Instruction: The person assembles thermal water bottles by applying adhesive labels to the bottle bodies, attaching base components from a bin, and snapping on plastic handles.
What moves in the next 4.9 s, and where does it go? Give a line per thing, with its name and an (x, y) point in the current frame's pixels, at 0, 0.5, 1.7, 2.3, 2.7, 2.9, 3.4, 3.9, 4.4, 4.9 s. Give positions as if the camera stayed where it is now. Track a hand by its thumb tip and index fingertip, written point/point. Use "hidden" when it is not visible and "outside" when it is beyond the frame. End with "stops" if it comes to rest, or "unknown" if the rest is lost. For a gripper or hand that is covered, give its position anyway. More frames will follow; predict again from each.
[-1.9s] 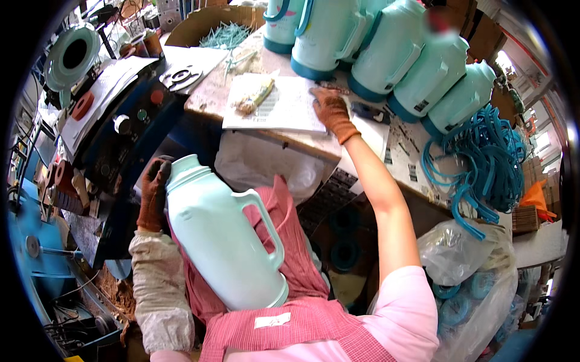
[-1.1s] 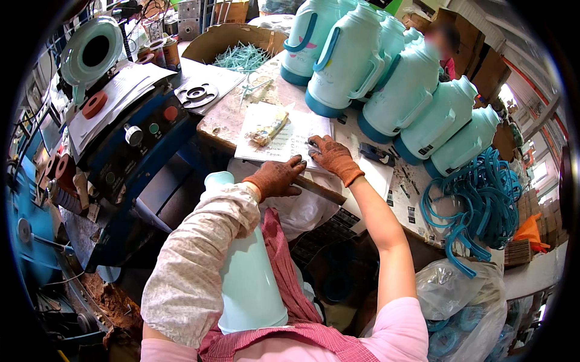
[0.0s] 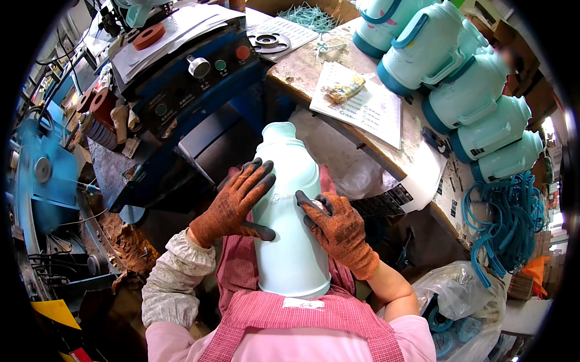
mint thermos body with yellow print: (288, 215) (293, 215) hidden outside outside outside outside stops
mint thermos body with pink watermelon print: (143, 9) (143, 9) (287, 190) (299, 206) (299, 206) (292, 213) (313, 228) (288, 223) (295, 226) (301, 215)
teal round thermos base: hidden hidden hidden hidden hidden hidden hidden (461, 284) (299, 141) (293, 131)
small knife with wrapped grip: (315, 205) (361, 141) hidden hidden hidden (403, 99) stops
left hand: (266, 244)/(274, 177) (268, 242)/(301, 202) (315, 256)/(322, 248) (242, 100)/(249, 79) (219, 86)/(224, 67) (235, 128)/(236, 114) (211, 117)/(214, 99) (241, 127)/(245, 110) (242, 151)/(249, 93) (250, 210)/(250, 89)
right hand: (316, 224)/(305, 202) (369, 155)/(362, 135) outside outside (394, 147)/(420, 119) (464, 322)/(468, 323) (417, 328)/(417, 331) (474, 280)/(478, 267) (366, 153)/(356, 124) (369, 133)/(343, 100)

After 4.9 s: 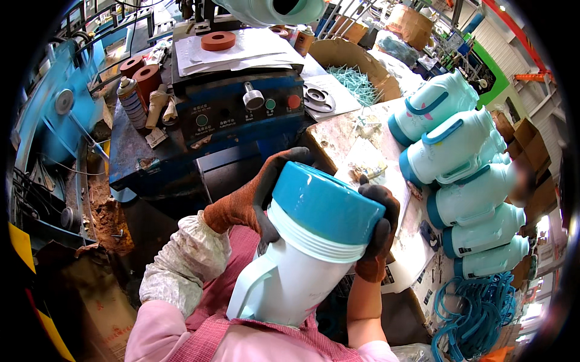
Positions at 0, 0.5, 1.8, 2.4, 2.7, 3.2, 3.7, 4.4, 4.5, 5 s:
mint thermos body with pink watermelon print: (299, 271) (300, 261) (277, 283) (267, 279) (258, 275) (262, 279) (284, 252) (305, 326) stops
teal round thermos base: (326, 204) (325, 188) (283, 209) (258, 200) (247, 201) (254, 194) (323, 186) hidden hidden hidden
teal U-shaped carry handle: hidden hidden hidden hidden hidden hidden hidden (466, 281) (454, 270) (460, 261)
teal U-shaped carry handle: hidden hidden hidden hidden hidden hidden hidden (400, 246) (321, 222) (373, 296)
left hand: (267, 257)/(301, 149) (281, 230)/(295, 143) (262, 239)/(276, 187) (252, 230)/(249, 182) (229, 246)/(219, 191) (250, 214)/(250, 171) (256, 234)/(265, 231) (391, 268)/(438, 271) (377, 265)/(411, 259) (369, 330)/(393, 269)
right hand: (386, 226)/(373, 190) (381, 198)/(371, 171) (280, 227)/(308, 183) (291, 189)/(282, 176) (283, 182)/(265, 178) (284, 175)/(282, 171) (440, 310)/(445, 301) (447, 296)/(453, 287) (434, 296)/(441, 278) (421, 299)/(426, 274)

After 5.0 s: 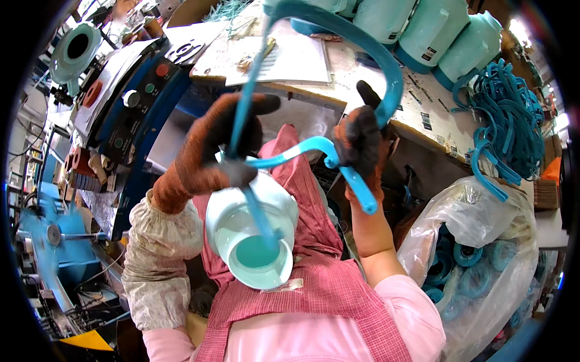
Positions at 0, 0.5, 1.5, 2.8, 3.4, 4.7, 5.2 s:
mint thermos body with pink watermelon print: (252, 226) (252, 226) (242, 230) (407, 74) (439, 28) (432, 24) (432, 24)
mint thermos body: hidden hidden hidden hidden hidden (186, 206) (241, 184)
teal round thermos base: hidden hidden hidden (352, 173) (415, 61) stops
teal U-shaped carry handle: (349, 32) (563, 172) (216, 130) (357, 127) hidden hidden hidden
teal U-shaped carry handle: (313, 147) (492, 186) hidden (451, 291) stops
left hand: (252, 179)/(264, 101) (327, 168)/(385, 113) (176, 221)/(198, 192) (193, 155)/(202, 134) (185, 249)/(183, 243) (201, 274)/(202, 267) (184, 119)/(184, 112)
right hand: (367, 111)/(358, 84) (528, 237)/(535, 232) (275, 167)/(265, 152) (456, 90)/(468, 77) (425, 37)/(441, 26) (367, 117)/(366, 102) (363, 125)/(364, 117)

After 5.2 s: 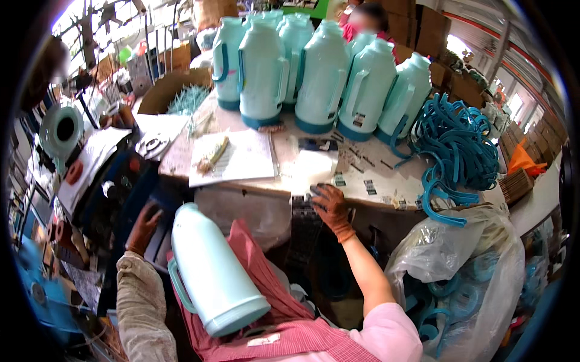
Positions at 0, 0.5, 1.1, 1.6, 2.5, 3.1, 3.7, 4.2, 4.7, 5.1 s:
mint thermos body: (216, 271) (216, 270) (216, 283) (210, 279) (172, 286) (139, 181) (237, 273) (236, 275) (220, 276) (203, 267)
black adhesive label: hidden (287, 256) (251, 305) (248, 308) hidden hidden hidden hidden hidden hidden
small white plastic ring: hidden hidden hidden hidden hidden (266, 211) (241, 242) hidden hidden hidden
left hand: (162, 213)/(161, 205) (158, 211)/(165, 208) (172, 214)/(167, 213) (166, 231)/(169, 221) (136, 289)/(121, 275) (140, 186)/(127, 171) (256, 282)/(214, 229) (262, 294)/(229, 249) (197, 294)/(186, 271) (179, 196)/(171, 202)
right hand: (317, 207)/(316, 200) (291, 263)/(290, 252) (251, 304)/(240, 280) (247, 308)/(238, 288) (255, 216)/(256, 210) (268, 222)/(269, 215) (253, 261)/(236, 240) (258, 282)/(254, 273) (263, 155)/(256, 147) (268, 135)/(267, 132)

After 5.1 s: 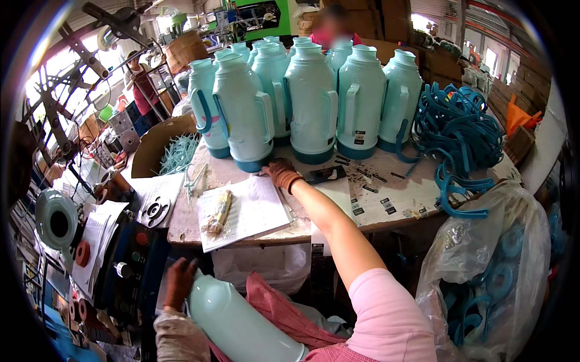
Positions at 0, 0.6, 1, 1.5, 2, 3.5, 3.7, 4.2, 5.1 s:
mint thermos body: (240, 324) (266, 328) (266, 328) (266, 328) (258, 326) (255, 327) (255, 326) (251, 324) (194, 244)
small knife with wrapped grip: (266, 169) (284, 197) (272, 203) (234, 215) (244, 335) (259, 323) (261, 322) (261, 182) (261, 182)
clear lettered sticker: hidden hidden hidden hidden (235, 336) (241, 328) (242, 327) hidden hidden
left hand: (197, 261)/(190, 268) (266, 245)/(261, 225) (266, 247)/(266, 223) (243, 272)/(235, 240) outside/(211, 322) outside/(233, 336) outside/(234, 336) (251, 354)/(255, 320) (91, 255)/(82, 233)
right hand: (271, 172)/(270, 168) (283, 205)/(278, 190) (275, 210)/(271, 196) (258, 225)/(238, 214) (269, 344)/(241, 334) (276, 335)/(256, 324) (279, 332)/(257, 322) (231, 224)/(219, 213) (270, 250)/(253, 213)

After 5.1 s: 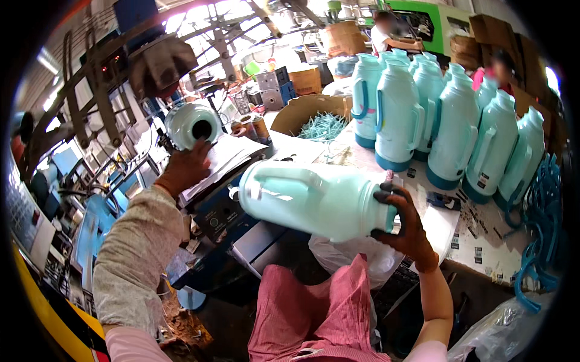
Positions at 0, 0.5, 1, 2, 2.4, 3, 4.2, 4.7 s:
mint thermos body with yellow print: (193, 127) (253, 224) (304, 308) (321, 294) (310, 284) (326, 292) (294, 264) (296, 268)
mint thermos body: (315, 201) (307, 127) (190, 136) (201, 128) stops
teal round thermos base: hidden hidden hidden hidden hidden (460, 239) (311, 234) (310, 241)
left hand: (215, 168)/(215, 148) (289, 292)/(291, 285) (310, 280)/(319, 265) (274, 242)/(281, 237) (285, 212)/(289, 210) (287, 229)/(292, 210) (276, 279)/(279, 213) (277, 285)/(272, 227)
right hand: (377, 233)/(382, 195) (367, 162)/(375, 128) (228, 159)/(209, 129) unknown

